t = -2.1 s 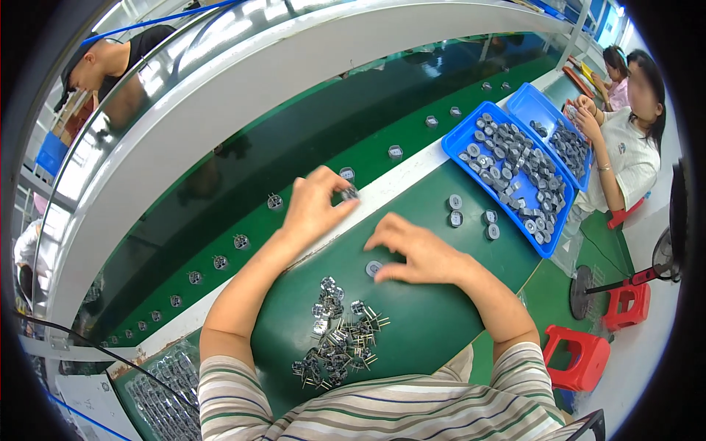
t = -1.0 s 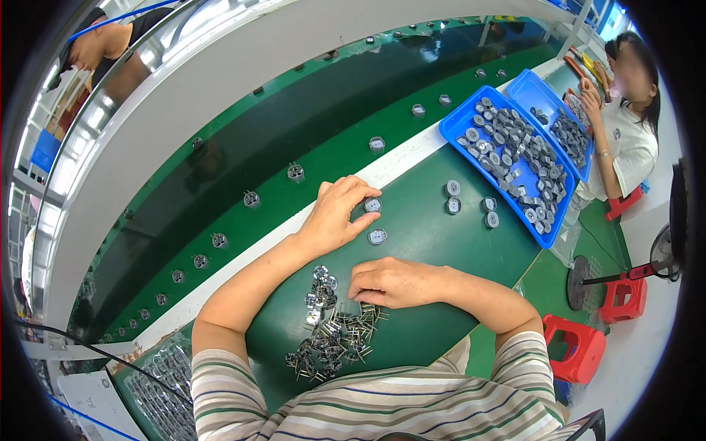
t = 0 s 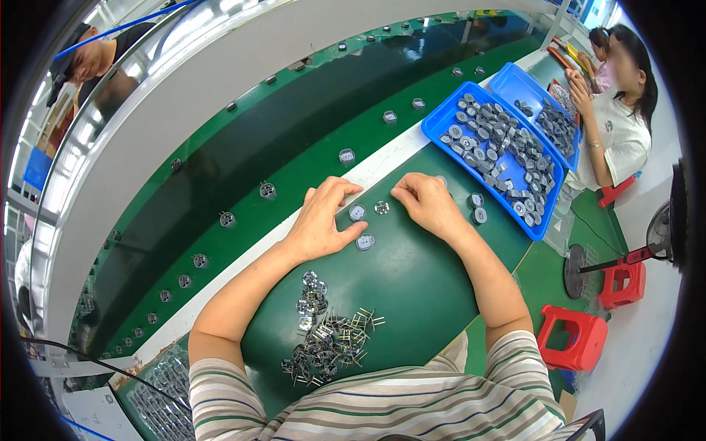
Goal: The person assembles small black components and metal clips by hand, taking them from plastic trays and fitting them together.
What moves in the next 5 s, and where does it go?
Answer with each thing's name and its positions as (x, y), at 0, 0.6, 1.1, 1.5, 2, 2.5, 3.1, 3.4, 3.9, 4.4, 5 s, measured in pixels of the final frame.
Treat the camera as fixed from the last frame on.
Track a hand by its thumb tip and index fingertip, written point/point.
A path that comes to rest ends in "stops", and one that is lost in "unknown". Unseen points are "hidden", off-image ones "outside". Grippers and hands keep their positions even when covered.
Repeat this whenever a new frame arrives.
grey round cap: (356, 213) (363, 220) (365, 221) (366, 220) (364, 221) (322, 179) (286, 193) (268, 201) (245, 212) stops
grey round cap: (346, 157) (346, 157) (346, 157) (346, 157) (346, 157) (323, 171) (303, 184) (293, 191) (352, 222) (366, 218) (363, 218)
grey round cap: (365, 243) (365, 243) (365, 243) (365, 243) (365, 243) (368, 247) (429, 185) stops
two-pronged metal clip: (382, 207) (379, 211) (377, 217) (385, 216) (365, 219) (316, 179) hidden hidden hidden hidden hidden
two-pronged metal clip: hidden hidden hidden hidden hidden hidden hidden (370, 248) (385, 212) (383, 209) (381, 205)
left hand: (362, 226)/(360, 199) (365, 234)/(359, 214) (365, 234)/(360, 215) (364, 235)/(360, 215) (366, 233)/(359, 215) (330, 191)/(318, 180) (313, 198)/(318, 183) (318, 190)/(320, 176) (364, 231)/(363, 205) (363, 231)/(355, 211) (363, 230)/(356, 212)
right hand: (397, 195)/(399, 195) (390, 220)/(386, 211) (389, 225)/(387, 214) (389, 213)/(394, 207) (372, 217)/(376, 211) (371, 258)/(365, 237) (341, 298)/(314, 294) (374, 262)/(366, 240) (392, 224)/(381, 211) (388, 220)/(389, 214) (386, 212)/(388, 202)

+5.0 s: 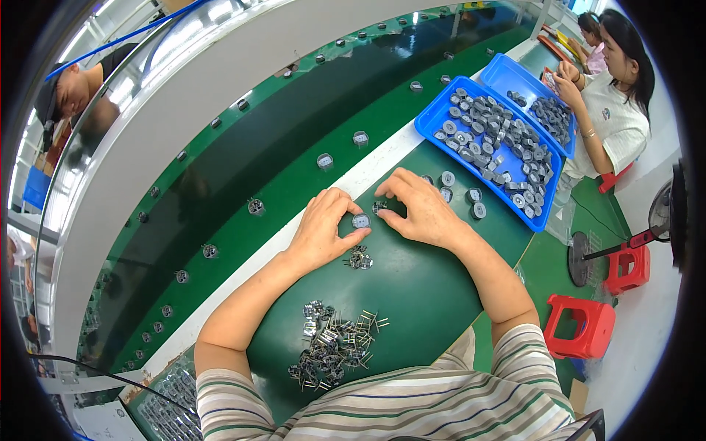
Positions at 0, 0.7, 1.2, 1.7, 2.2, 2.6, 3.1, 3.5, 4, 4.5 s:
grey round cap: (361, 222) (357, 227) (354, 227) (319, 215) (293, 210) (273, 206) (250, 202) stops
grey round cap: (324, 161) (324, 161) (324, 161) (324, 161) (324, 161) (323, 187) (321, 216) (347, 217) (357, 222) (351, 224)
two-pronged metal clip: (379, 206) (364, 224) (369, 225) (353, 203) hidden hidden hidden hidden hidden hidden
small bunch of metal clips: (359, 258) (359, 258) (359, 258) (359, 258) (392, 213) (416, 179) stops
two-pronged metal clip: hidden hidden hidden hidden hidden hidden (378, 247) (383, 218) (371, 223) (363, 221)
left hand: (363, 232)/(356, 214) (368, 236)/(357, 216) (371, 238)/(360, 220) (357, 215)/(345, 201) (296, 184)/(288, 164) (304, 194)/(303, 183) (348, 214)/(352, 195) (361, 227)/(352, 203) (364, 234)/(356, 215) (367, 233)/(357, 216)
right hand: (385, 213)/(386, 202) (368, 218)/(372, 214) (373, 219)/(375, 216) (375, 225)/(373, 209) (388, 232)/(375, 213) (351, 342)/(315, 337) (372, 246)/(371, 240) (382, 213)/(379, 201) (372, 215)/(378, 211) (366, 218)/(370, 211)

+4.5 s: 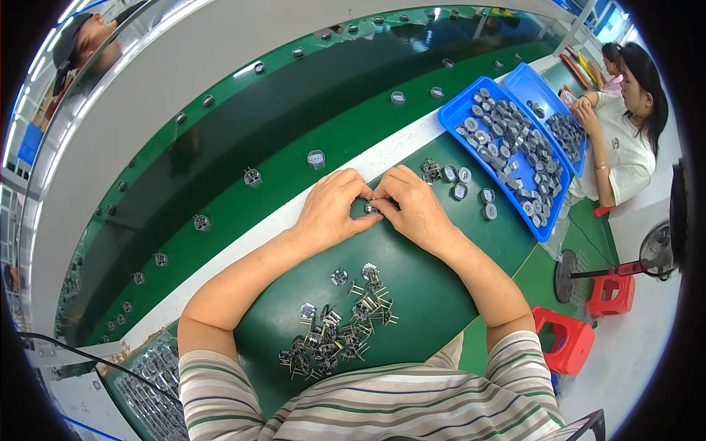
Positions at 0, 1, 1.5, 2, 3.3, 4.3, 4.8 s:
grey round cap: (370, 207) (298, 195) (235, 185) stops
grey round cap: (316, 159) (306, 151) (344, 178) (366, 205) (366, 204) (302, 153) (280, 168)
grey round cap: (397, 98) (397, 98) (397, 98) (397, 98) (397, 98) (397, 98) (376, 175)
two-pronged metal clip: hidden (373, 217) (392, 182) (379, 206) (368, 203) (303, 152) hidden
two-pronged metal clip: hidden hidden (359, 230) (359, 230) (359, 230) (381, 230) (391, 230)
left hand: (374, 219)/(366, 199) (306, 170)/(307, 148) (344, 187)/(343, 169) (368, 217)/(362, 194) (369, 220)/(362, 198) (317, 159)/(307, 136) (366, 185)/(361, 169)
right hand: (375, 203)/(381, 196) (379, 225)/(381, 213) (398, 194)/(393, 184) (392, 200)/(390, 190) (377, 200)/(381, 195) (370, 236)/(368, 230) (389, 228)/(387, 222)

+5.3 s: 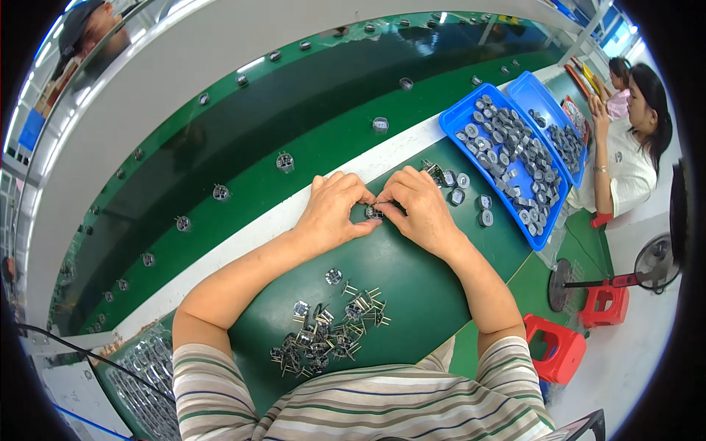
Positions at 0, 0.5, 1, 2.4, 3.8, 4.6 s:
grey round cap: (372, 212) (334, 170) hidden (271, 181) stops
grey round cap: (381, 125) (381, 125) (381, 125) (365, 209) (281, 173) (281, 173)
two-pronged metal clip: (375, 211) (339, 167) hidden hidden hidden hidden
two-pronged metal clip: (333, 277) (333, 277) (359, 232) (369, 210) hidden hidden
left hand: (373, 225)/(368, 205) (347, 180)/(339, 167) (347, 155)/(341, 127) (370, 226)/(361, 207) (374, 211)/(367, 203) (376, 203)/(383, 197)
right hand: (380, 208)/(384, 203) (353, 259)/(343, 247) (359, 228)/(361, 224) (374, 207)/(377, 201) (416, 196)/(413, 187) (362, 258)/(361, 252)

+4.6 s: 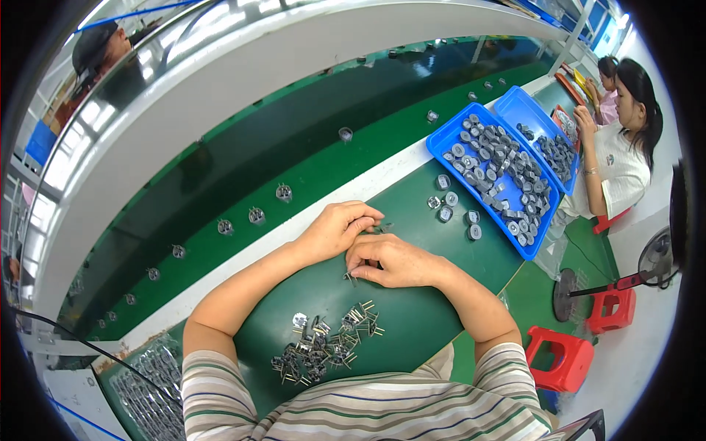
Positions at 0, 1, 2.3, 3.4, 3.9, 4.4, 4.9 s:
grey round cap: hidden (369, 228) (285, 249) (282, 210) stops
two-pronged metal clip: (351, 276) (384, 228) (354, 221) hidden hidden hidden hidden
left hand: (369, 222)/(375, 217) (353, 245)/(350, 220) (357, 233)/(348, 217) (335, 214)/(333, 185) (365, 217)/(365, 189) (382, 241)/(391, 215) (348, 196)/(354, 176)
right hand: (356, 273)/(355, 268) (388, 228)/(387, 221) (371, 241)/(364, 217) (362, 291)/(355, 261) (412, 215)/(410, 199) (435, 207)/(423, 183) (399, 223)/(394, 210)

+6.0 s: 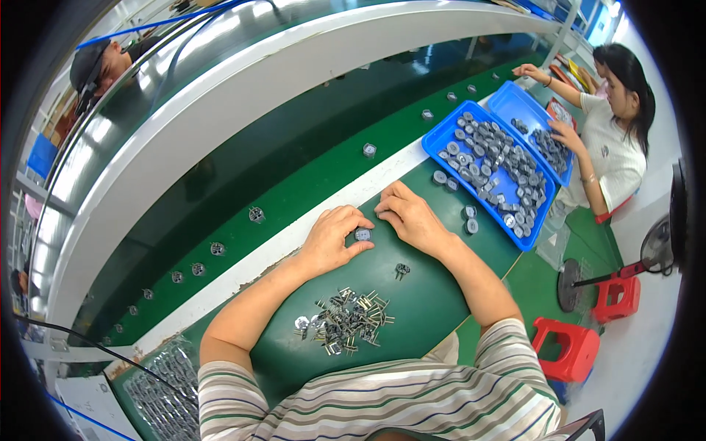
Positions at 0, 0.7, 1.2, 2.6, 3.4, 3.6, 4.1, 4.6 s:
grey round cap: (362, 234) (360, 230) (356, 231) (333, 202) (296, 180) stops
grey round cap: (370, 150) (370, 150) (370, 150) (370, 150) (371, 215) (371, 225) stops
two-pronged metal clip: hidden (379, 220) (380, 228) (340, 206) hidden hidden hidden hidden
two-pronged metal clip: hidden hidden (408, 185) (401, 199) (392, 205) (386, 212) (370, 230) (366, 226)
left hand: (370, 247)/(370, 227) (373, 246)/(368, 225) (366, 246)/(365, 225) (345, 217)/(335, 202) (363, 227)/(359, 212) (369, 241)/(363, 223) stops
right hand: (384, 220)/(383, 212) (382, 226)/(386, 216) (404, 199)/(406, 193) (391, 208)/(393, 195) (394, 212)/(399, 206) (393, 206)/(397, 200) (373, 226)/(376, 222) (375, 225)/(376, 216)

